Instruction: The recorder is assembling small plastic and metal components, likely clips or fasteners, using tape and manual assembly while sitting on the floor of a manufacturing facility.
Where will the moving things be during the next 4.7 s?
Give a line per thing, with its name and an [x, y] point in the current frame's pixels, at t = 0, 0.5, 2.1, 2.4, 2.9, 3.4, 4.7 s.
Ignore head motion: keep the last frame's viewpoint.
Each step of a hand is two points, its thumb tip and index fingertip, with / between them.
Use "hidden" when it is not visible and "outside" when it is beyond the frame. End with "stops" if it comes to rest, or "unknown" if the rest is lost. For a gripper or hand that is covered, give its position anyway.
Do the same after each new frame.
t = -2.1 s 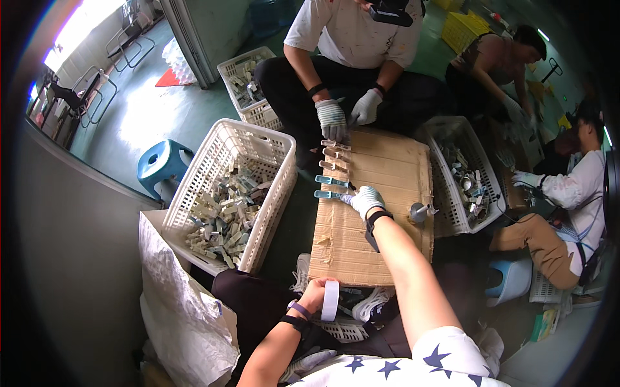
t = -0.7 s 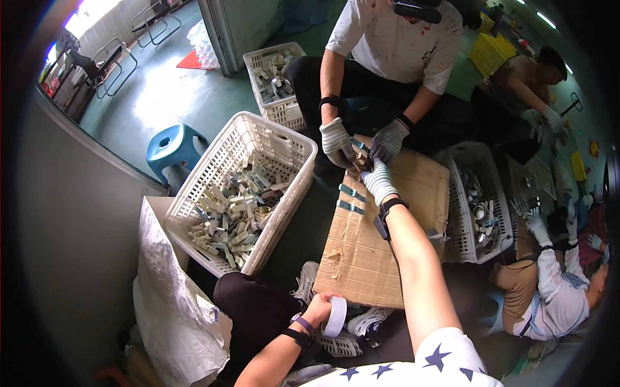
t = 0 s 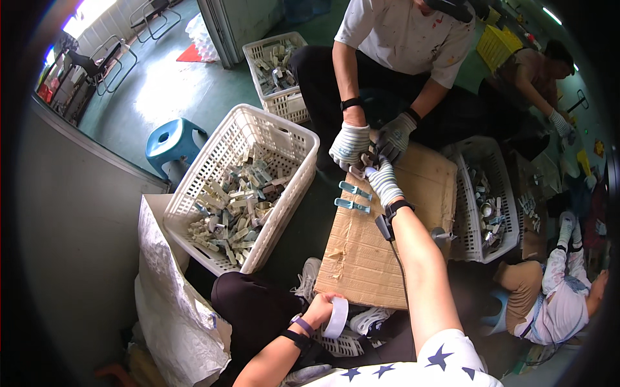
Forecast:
right hand: [367, 169]/[368, 157] [367, 168]/[370, 158] [363, 168]/[367, 160] [363, 170]/[366, 164] [367, 174]/[368, 163] [379, 177]/[376, 166] [367, 178]/[364, 162]

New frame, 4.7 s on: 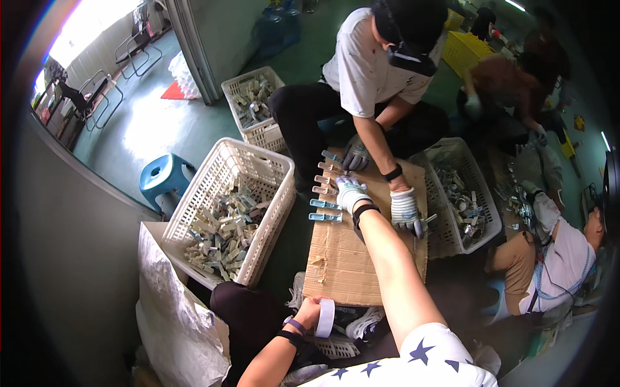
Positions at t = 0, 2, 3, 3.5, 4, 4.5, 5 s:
roll of clear tape: [325, 317] [332, 310] [312, 315] [315, 314] [314, 318] [320, 316] [321, 316]
small dark cutter blade: hidden [430, 244] [471, 238] hidden hidden hidden [382, 254]
grey-white plastic basket of clips: [457, 196] [457, 196] [450, 200] [452, 211] [464, 203] stops
right hand: [342, 191]/[339, 178] [415, 245]/[410, 244] [457, 254]/[461, 255] [441, 253]/[444, 261] [449, 227]/[452, 235] [448, 241]/[450, 235] [386, 266]/[391, 262]

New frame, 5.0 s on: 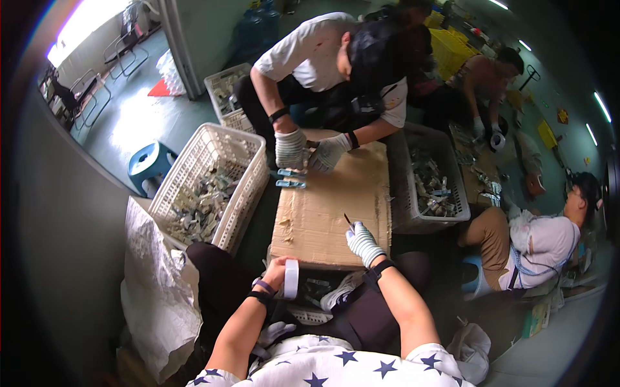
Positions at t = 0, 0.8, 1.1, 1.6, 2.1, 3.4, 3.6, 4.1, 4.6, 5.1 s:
roll of clear tape: [291, 279] [304, 280] [303, 281] [304, 280] [296, 282] [294, 279] [293, 277] [294, 283] [297, 287] [301, 288]
small dark cutter blade: [348, 221] [348, 229] [349, 232] [349, 226] [327, 255] [294, 288] [292, 291] [294, 293] [321, 267] [313, 256]
left hand: [300, 264]/[302, 263] [298, 273]/[309, 260] [302, 273]/[309, 262] [308, 271]/[311, 264] [301, 272]/[302, 265] [303, 273]/[305, 263] [303, 266]/[305, 260] [303, 270]/[306, 268] [306, 274]/[307, 273] [307, 275]/[308, 273]
right hand: [352, 232]/[357, 229] [347, 234]/[351, 230] [348, 234]/[352, 230] [349, 236]/[354, 230] [319, 267]/[318, 268] [290, 300]/[282, 297] [289, 303]/[280, 298] [291, 305]/[282, 302] [319, 276]/[314, 276] [320, 261]/[324, 258]

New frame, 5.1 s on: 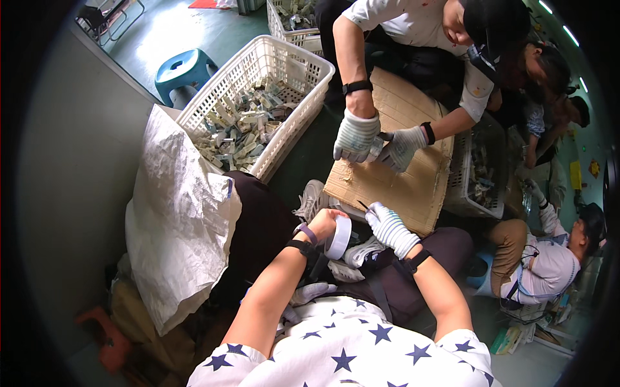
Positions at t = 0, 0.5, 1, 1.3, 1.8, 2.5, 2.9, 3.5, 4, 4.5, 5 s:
roll of clear tape: [338, 237] [344, 226] [346, 205] [344, 228] [338, 232] [339, 234] [337, 244] [351, 225] [369, 217] [368, 215] [360, 225]
small dark cutter blade: [363, 205] [375, 195] [387, 184] [380, 188] [359, 201] hidden hidden [398, 193] [395, 189] [405, 177] [401, 179]
left hand: [349, 224]/[350, 222] [355, 210]/[356, 209] [358, 199]/[360, 191] [351, 215]/[355, 211] [348, 222]/[351, 216] [344, 223]/[351, 218] [342, 234]/[347, 230] [359, 214]/[366, 207] [370, 203]/[383, 194] [373, 204]/[383, 197] [364, 213]/[374, 207]
right hand: [371, 213]/[374, 210] [366, 214]/[367, 195] [389, 195]/[393, 181] [384, 199]/[387, 189] [369, 207]/[368, 203] [358, 212]/[353, 198] [361, 206]/[360, 185] [399, 197]/[398, 193] [389, 198]/[391, 194] [399, 192]/[405, 184] [393, 190]/[400, 181]

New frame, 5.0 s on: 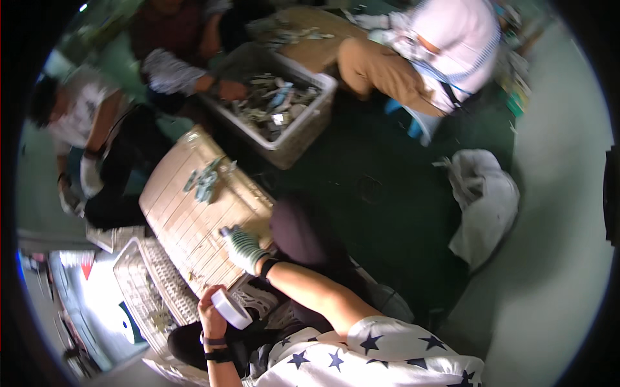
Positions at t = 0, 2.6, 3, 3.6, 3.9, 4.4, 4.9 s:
roll of clear tape: [231, 309] hidden hidden outside outside outside outside
small dark cutter blade: [224, 232] [237, 69] hidden hidden hidden hidden hidden
left hand: [223, 301]/[221, 289] [259, 288]/[256, 283] [301, 371]/[298, 369] outside/[294, 386] outside outside outside/[200, 385]
right hand: [232, 245]/[226, 234] [242, 81]/[250, 68] [255, 30]/[263, 29] [197, 62]/[221, 47] [183, 285]/[170, 274] outside outside/[200, 377]

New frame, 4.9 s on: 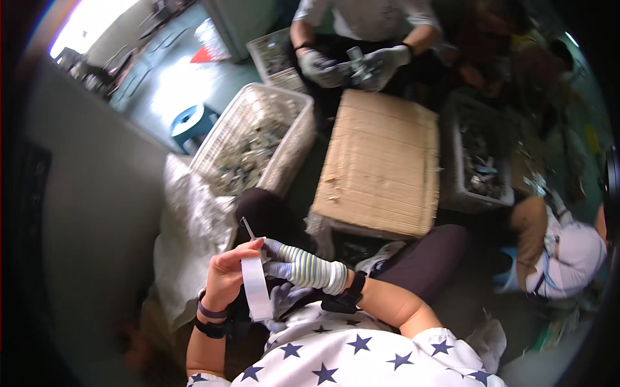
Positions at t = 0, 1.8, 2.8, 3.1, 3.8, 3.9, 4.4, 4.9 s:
roll of clear tape: [257, 288] [345, 230] [350, 239] [349, 242] [342, 237] [344, 234] [347, 231] [351, 228]
left hand: [260, 273]/[261, 255] [340, 221]/[351, 206] [362, 151]/[366, 144] [362, 152]/[357, 130] [345, 150]/[347, 145] [346, 151]/[347, 147] [346, 147]/[343, 144] [350, 142]/[345, 142]
right hand: [268, 269]/[257, 246] [348, 239]/[344, 234] [339, 265]/[334, 250] [338, 267]/[333, 252] [333, 265]/[327, 245] [333, 263]/[328, 241] [336, 262]/[331, 239] [339, 258]/[335, 235]

